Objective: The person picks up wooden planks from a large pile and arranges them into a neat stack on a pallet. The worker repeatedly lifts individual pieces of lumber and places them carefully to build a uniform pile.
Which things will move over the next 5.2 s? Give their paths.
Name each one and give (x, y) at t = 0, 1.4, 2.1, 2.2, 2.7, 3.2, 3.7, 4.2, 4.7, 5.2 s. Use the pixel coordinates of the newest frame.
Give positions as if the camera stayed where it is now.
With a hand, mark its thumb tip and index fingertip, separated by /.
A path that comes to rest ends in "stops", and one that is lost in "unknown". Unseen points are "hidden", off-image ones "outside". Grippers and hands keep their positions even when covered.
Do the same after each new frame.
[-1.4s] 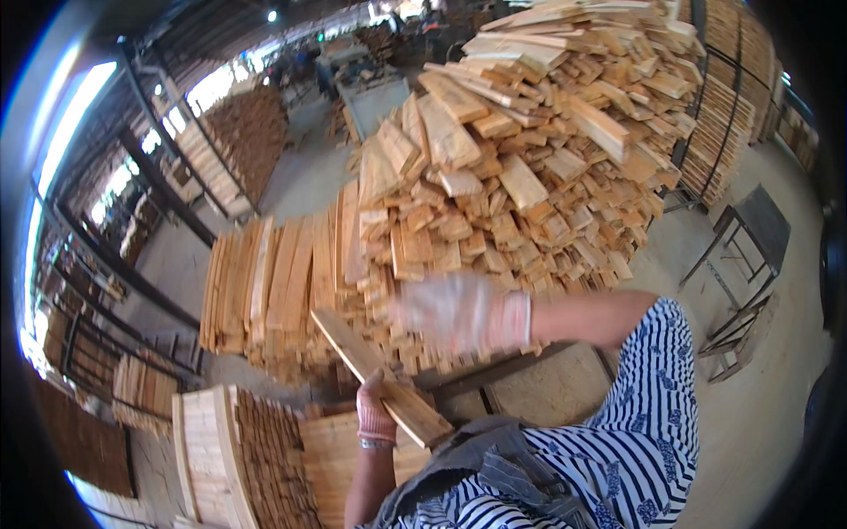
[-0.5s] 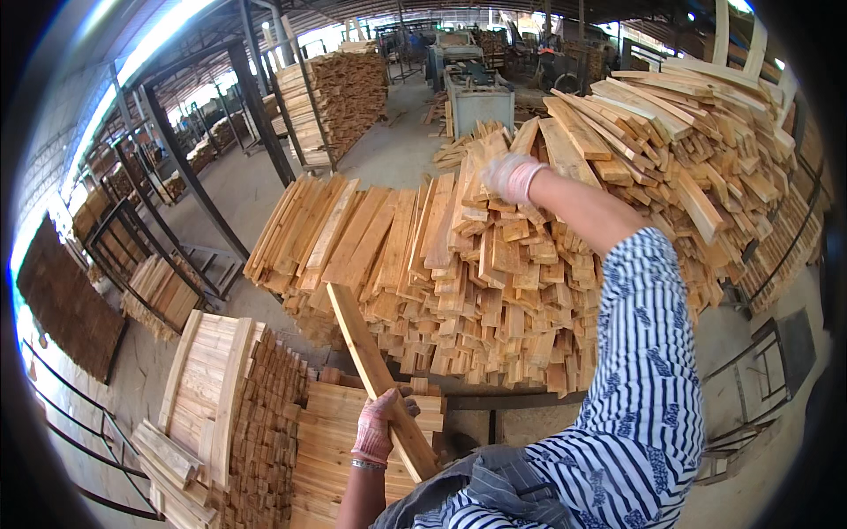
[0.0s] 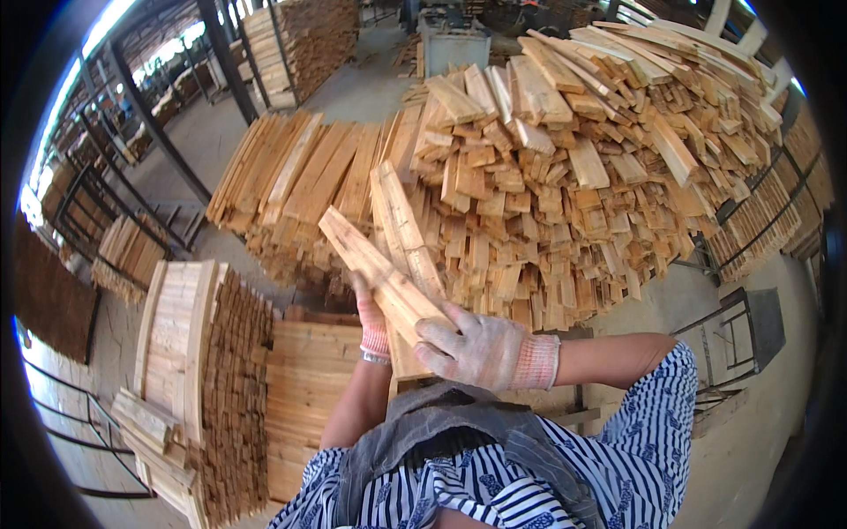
long knotty wooden plank: (410, 251) (321, 409) (326, 404) (327, 406) (321, 435) (341, 521) (256, 492) (248, 393) (250, 389) (255, 403)
pale wooden plank: (384, 278) (327, 358) (339, 315) stops
short pale wooden board: hidden (327, 462) (327, 462) (327, 462) (327, 462) (338, 463) (320, 425) (314, 215) (362, 137) (362, 137)
wide orange-brown plank: hidden hidden hidden hidden hidden hidden hidden hidden (441, 98) (458, 97)
left hand: (354, 274)/(399, 254) (355, 413)/(328, 434) (359, 401)/(334, 428) (357, 400)/(334, 426) (362, 442)/(340, 463) (362, 510)/outside (325, 511)/(320, 505) (287, 417)/(275, 401) (290, 402)/(276, 388) (315, 418)/(295, 410)
right hand: (444, 363)/(424, 345) (352, 367)/(339, 350) (344, 321)/(340, 309) (341, 323)/(335, 304) (363, 401)/(355, 389) (357, 475)/(342, 452) (341, 442)/(325, 420) (304, 221)/(303, 207) (445, 110)/(470, 93) (460, 110)/(469, 100)

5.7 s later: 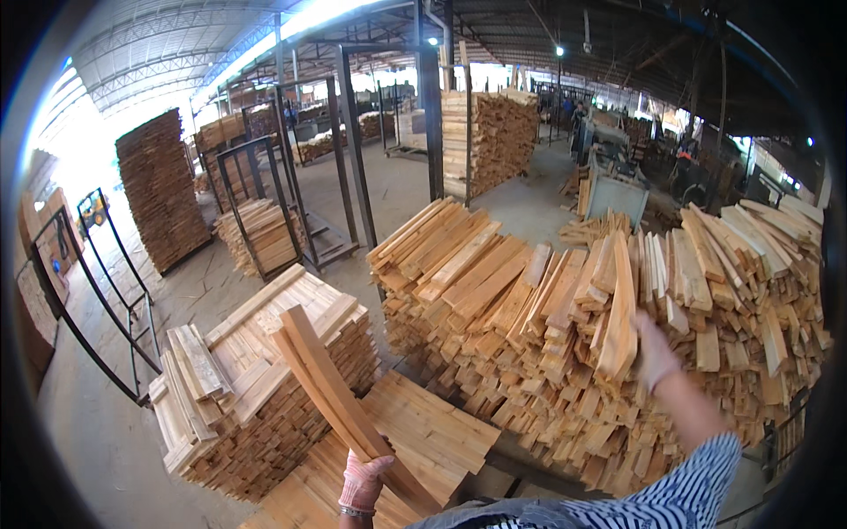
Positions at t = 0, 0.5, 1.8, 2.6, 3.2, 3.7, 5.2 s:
long knotty wooden plank: (347, 410) (365, 404) (338, 484) (298, 502) (297, 500) (293, 510) hidden
wide orange-brown plank: (619, 307) (575, 361) (377, 459) (400, 458) (372, 443) (369, 417) (397, 408)
left hand: (393, 462)/(379, 439) (401, 463)/(393, 436) (401, 508)/(387, 488) (301, 502)/(287, 495) (300, 506)/(282, 496) (301, 516)/(279, 498) (468, 482)/(464, 462)
right hand: (636, 317)/(629, 316) (565, 382)/(561, 374) (381, 486)/(371, 483) (425, 454)/(403, 441) (386, 441)/(377, 440) (383, 427)/(374, 426) (736, 252)/(750, 233)

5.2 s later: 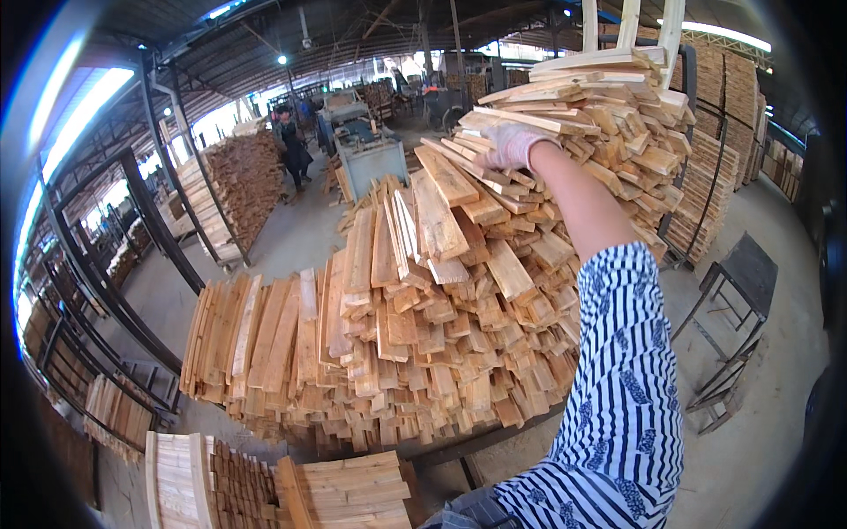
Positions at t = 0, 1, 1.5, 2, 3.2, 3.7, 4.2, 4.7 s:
pair of long wooden planks: (463, 165) (464, 157) (460, 167) (448, 181) (322, 418) outside outside outside
long plank paired with a short board: hidden hidden hidden hidden (371, 471) outside outside (447, 491)
left hand: (407, 515)/(389, 502) outside (383, 517)/(380, 512) (385, 498)/(384, 488) (417, 502)/(380, 469) outside outside outside
right hand: (475, 165)/(487, 134) (496, 165)/(492, 153) (497, 159)/(496, 146) (471, 186)/(471, 170) outside/(417, 464) outside outside (440, 502)/(442, 503)

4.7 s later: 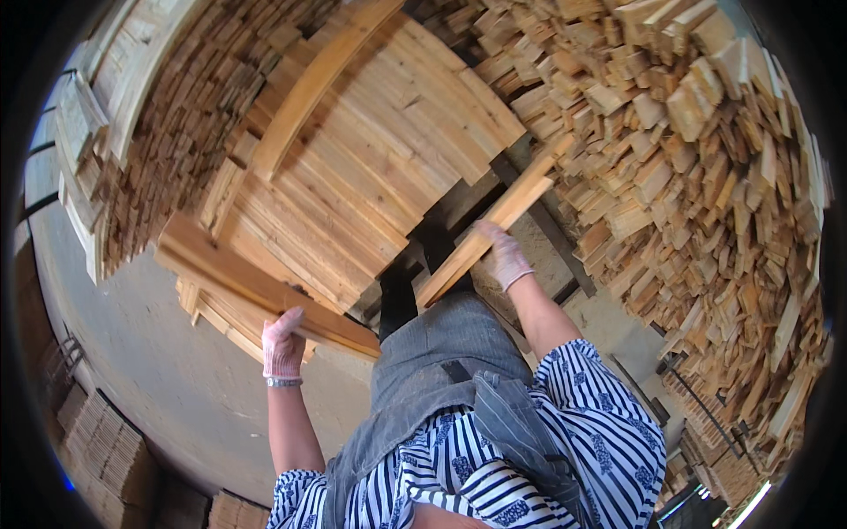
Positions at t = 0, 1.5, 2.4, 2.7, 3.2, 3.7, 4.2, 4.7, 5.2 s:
pair of long wooden planks: (262, 288) (336, 363) (356, 330) (357, 317) (352, 322) (305, 322) (328, 299) (310, 310) (308, 311)
long plank paired with a short board: (496, 222) (487, 197) (509, 124) (458, 115) (375, 176) (337, 174) (344, 175) (349, 183) (425, 184)
left hand: (297, 311)/(291, 292) (319, 360)/(324, 354) (333, 331)/(335, 325) (327, 323)/(331, 313) (328, 328)/(331, 319) (311, 362)/(285, 359) (314, 306)/(310, 298) (299, 312)/(297, 307) (294, 317)/(291, 308)
right hand: (480, 224)/(472, 220) (474, 179)/(473, 183) (476, 141)/(483, 137) (436, 173)/(436, 129) (398, 197)/(365, 164) (365, 185)/(344, 144) (377, 189)/(356, 168) (393, 189)/(354, 162) (438, 180)/(403, 178)

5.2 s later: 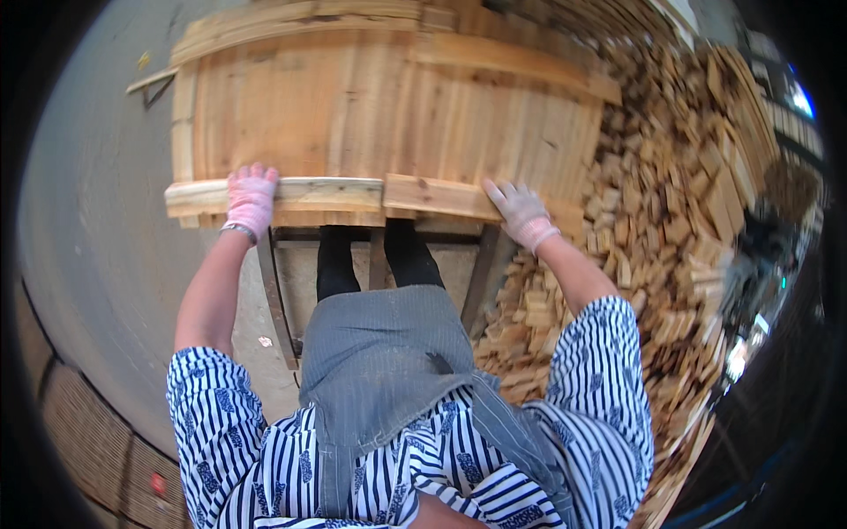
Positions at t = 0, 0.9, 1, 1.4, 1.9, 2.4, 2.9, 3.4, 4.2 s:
long plank paired with a short board: (479, 201) (487, 205) (488, 204) (494, 210) (504, 210) stops
bundle of wooden planks: hidden hidden hidden hidden (691, 465) (691, 465) (702, 454) (708, 438) (687, 471)
left hand: (262, 189)/(266, 178) (250, 208)/(249, 172) (251, 205)/(249, 172) (279, 200)/(274, 160) (435, 224)/(447, 202) (651, 365)/(654, 351) (716, 439)/(700, 434) (721, 425)/(707, 426) (710, 436)/(698, 431)
right hand: (502, 214)/(483, 185) (482, 204)/(467, 183) (481, 203)/(466, 184) (472, 201)/(470, 178) (553, 387)/(567, 384) (657, 471)/(678, 467) (675, 453)/(694, 446) (683, 436)/(704, 431) (638, 477)/(663, 495)

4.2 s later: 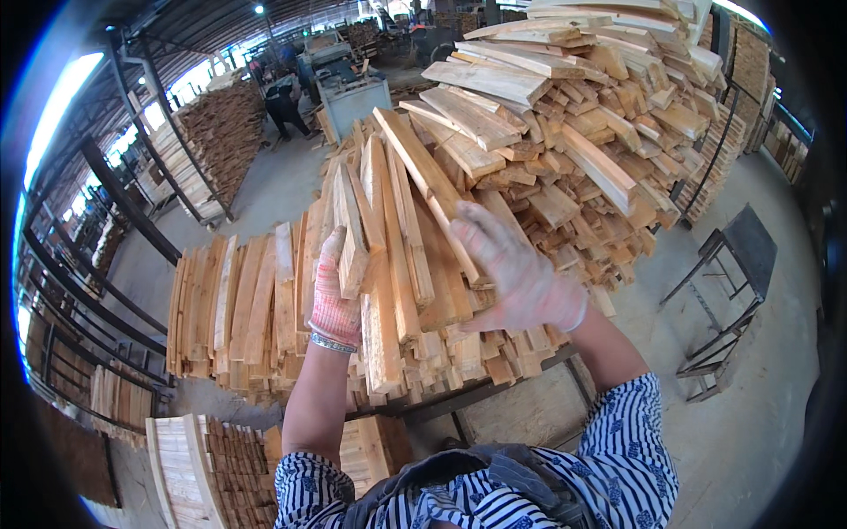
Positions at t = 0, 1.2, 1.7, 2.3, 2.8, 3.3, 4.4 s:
bundle of wooden planks: (386, 245) (299, 344) outside outside outside outside outside
left hand: (338, 234)/(368, 224) (324, 436)/(304, 401) outside outside outside outside outside
right hand: (466, 320)/(457, 224) (371, 398)/(357, 363) outside/(281, 520) outside/(298, 525) outside outside outside

